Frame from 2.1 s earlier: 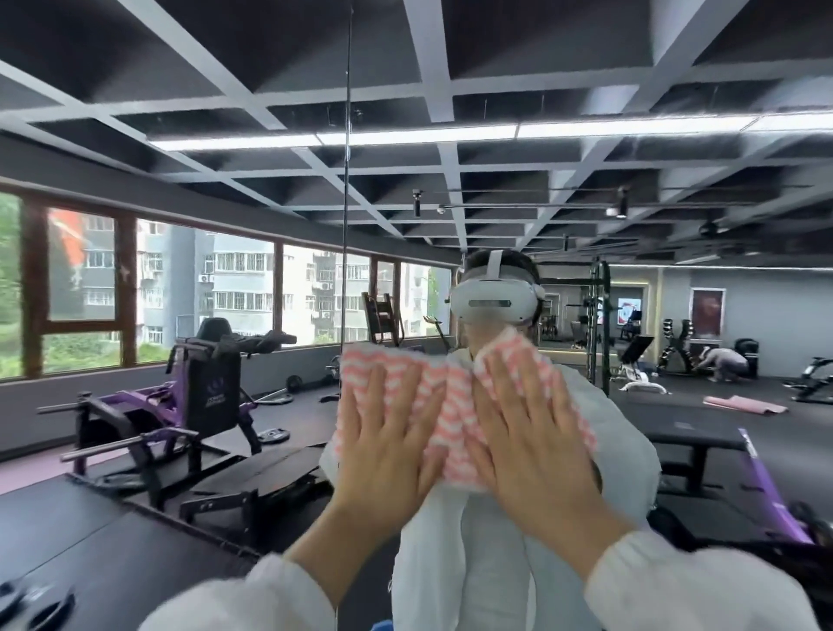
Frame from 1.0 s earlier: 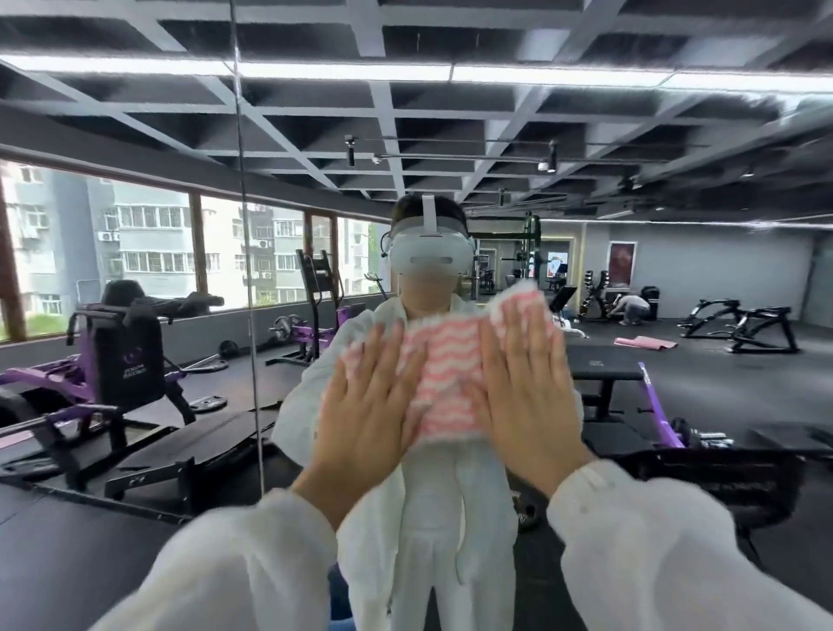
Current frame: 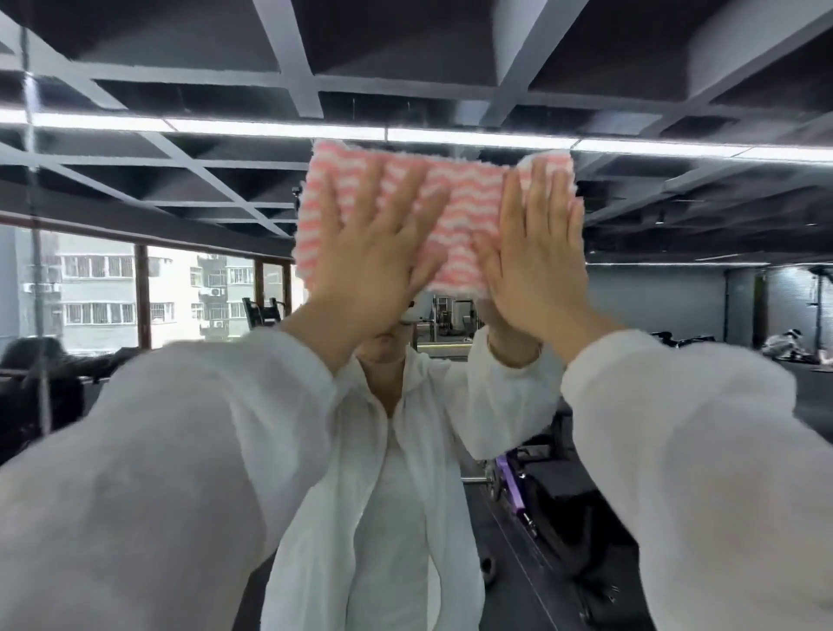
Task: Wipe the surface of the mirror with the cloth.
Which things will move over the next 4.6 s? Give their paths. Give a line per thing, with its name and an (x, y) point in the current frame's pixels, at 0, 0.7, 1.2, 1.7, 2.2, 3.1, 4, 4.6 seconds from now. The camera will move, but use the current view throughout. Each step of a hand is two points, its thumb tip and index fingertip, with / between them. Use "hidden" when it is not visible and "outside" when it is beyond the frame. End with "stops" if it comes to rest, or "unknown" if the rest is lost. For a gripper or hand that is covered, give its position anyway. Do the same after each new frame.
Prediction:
pink and white zigzag cloth: (440, 224) (530, 476) (598, 233) (494, 95) (477, 129) (575, 281) (567, 170) (431, 171)
left hand: (446, 242)/(440, 169) (523, 523)/(544, 462) (609, 242)/(628, 186) (484, 90)/(496, 19) (482, 132)/(451, 59) (533, 220)/(540, 181) (541, 190)/(550, 161) (411, 202)/(419, 147)
right hand: (475, 226)/(521, 164) (566, 492)/(593, 431) (634, 246)/(675, 205) (517, 100)/(560, 31) (507, 135)/(536, 56) (627, 261)/(631, 234) (585, 185)/(593, 143) (428, 177)/(453, 108)

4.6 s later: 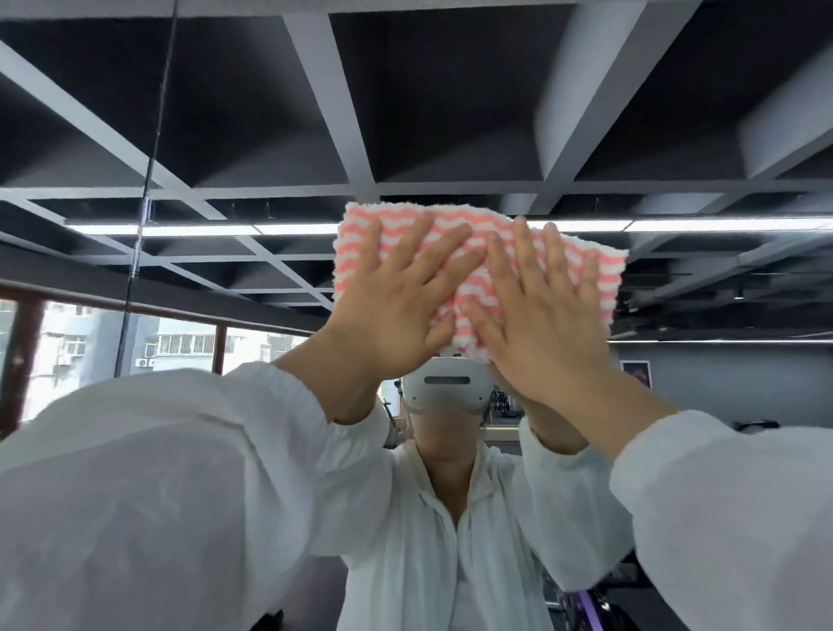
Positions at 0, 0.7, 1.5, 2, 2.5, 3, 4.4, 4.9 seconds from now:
pink and white zigzag cloth: (476, 281) (266, 422) (614, 332) (678, 396) (395, 356) (204, 556) outside (446, 600)
left hand: (457, 310)/(464, 256) (254, 447)/(270, 373) (616, 355)/(604, 278) (647, 421)/(647, 365) (364, 382)/(373, 323) (168, 606)/(160, 525) outside outside/(430, 552)
right hand: (472, 293)/(497, 223) (270, 441)/(303, 377) (619, 327)/(627, 274) (693, 419)/(706, 381) (384, 398)/(412, 326) (185, 620)/(201, 518) outside (484, 630)/(468, 540)

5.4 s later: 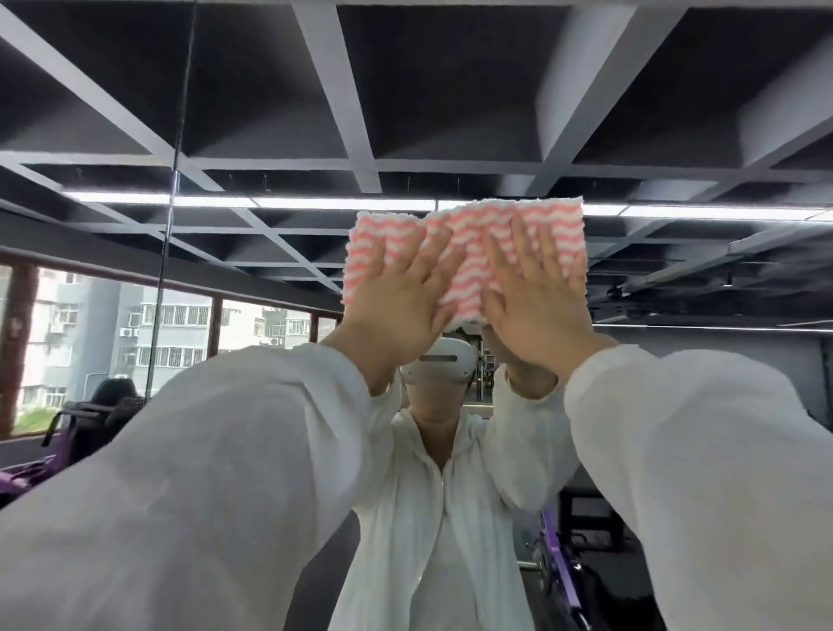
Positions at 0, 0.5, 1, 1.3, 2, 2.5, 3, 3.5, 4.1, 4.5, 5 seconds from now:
pink and white zigzag cloth: (466, 265) (431, 360) (400, 285) (408, 312) (430, 254) (353, 578) (259, 503) outside outside (422, 486) (469, 611)
left hand: (455, 296)/(459, 235) (427, 387)/(415, 335) (398, 305)/(398, 248) (408, 330)/(409, 275) (426, 277)/(433, 218) outside/(334, 558) (239, 551)/(243, 467) outside outside/(327, 622) (412, 525)/(404, 451) outside/(467, 592)
right hand: (483, 281)/(489, 224) (445, 406)/(450, 353) (399, 307)/(403, 247) (409, 334)/(411, 275) (429, 270)/(429, 215) outside/(366, 563) (289, 514)/(292, 455) outside outside/(381, 604) (444, 524)/(453, 458) outside/(510, 574)

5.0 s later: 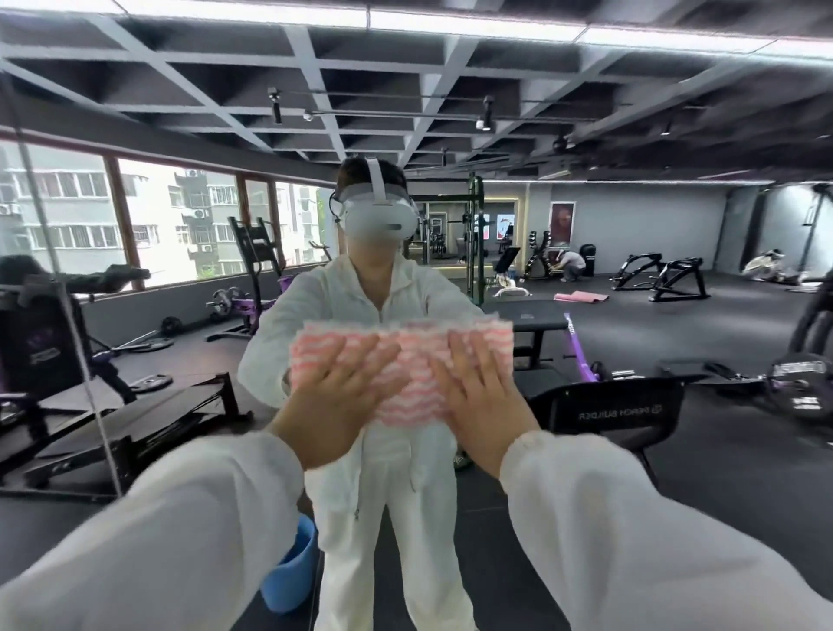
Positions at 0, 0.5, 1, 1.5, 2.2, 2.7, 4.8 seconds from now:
pink and white zigzag cloth: (406, 377) (443, 405) (505, 246) (494, 500) (379, 378) (357, 537) (247, 603)
left hand: (370, 400)/(403, 363) (420, 436)/(448, 398) (503, 294)/(505, 239) (439, 553)/(474, 502) (335, 414)/(365, 375) (293, 577)/(347, 531) (238, 608)/(183, 619)
right hand: (442, 409)/(438, 349) (480, 444)/(478, 384) (519, 279)/(539, 225) (527, 557)/(518, 489) (401, 389)/(395, 342) (440, 582)/(374, 535) outside/(250, 600)

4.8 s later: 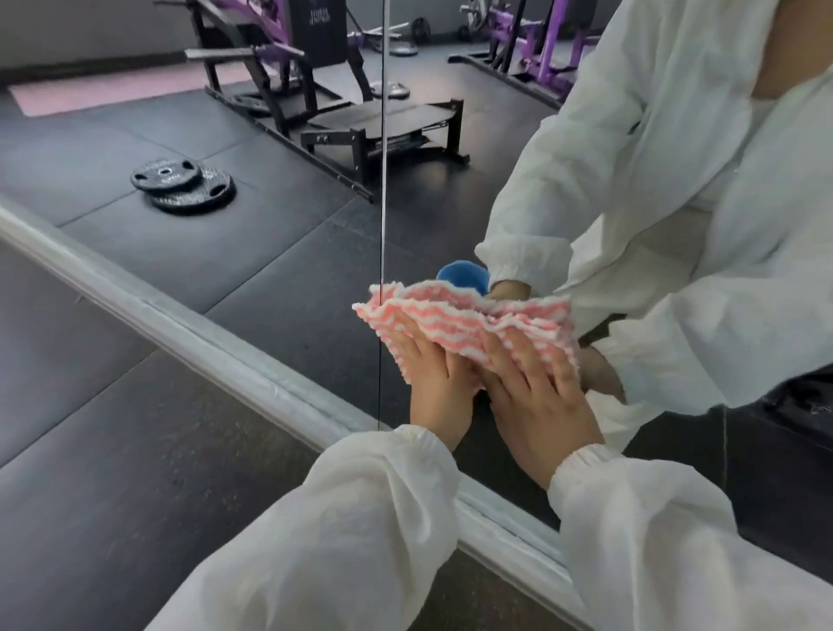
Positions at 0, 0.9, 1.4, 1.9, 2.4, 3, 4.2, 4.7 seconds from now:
pink and white zigzag cloth: (469, 338) hidden hidden (503, 527) (546, 436) (499, 454) (500, 489) (514, 508)

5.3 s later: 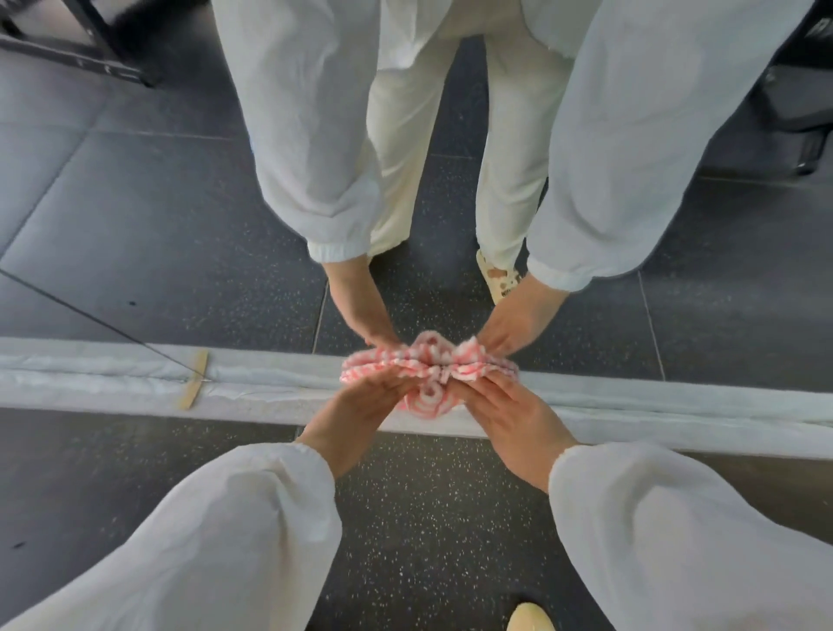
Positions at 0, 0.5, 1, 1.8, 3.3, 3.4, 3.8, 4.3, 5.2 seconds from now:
pink and white zigzag cloth: (429, 384) (449, 243) (565, 109) hidden hidden (617, 406) outside hidden hidden
left hand: (387, 430)/(414, 376) (395, 278)/(411, 203) (507, 175)/outside unknown
right hand: (477, 431)/(449, 391) (462, 286)/(458, 202) (536, 214)/(629, 6) unknown

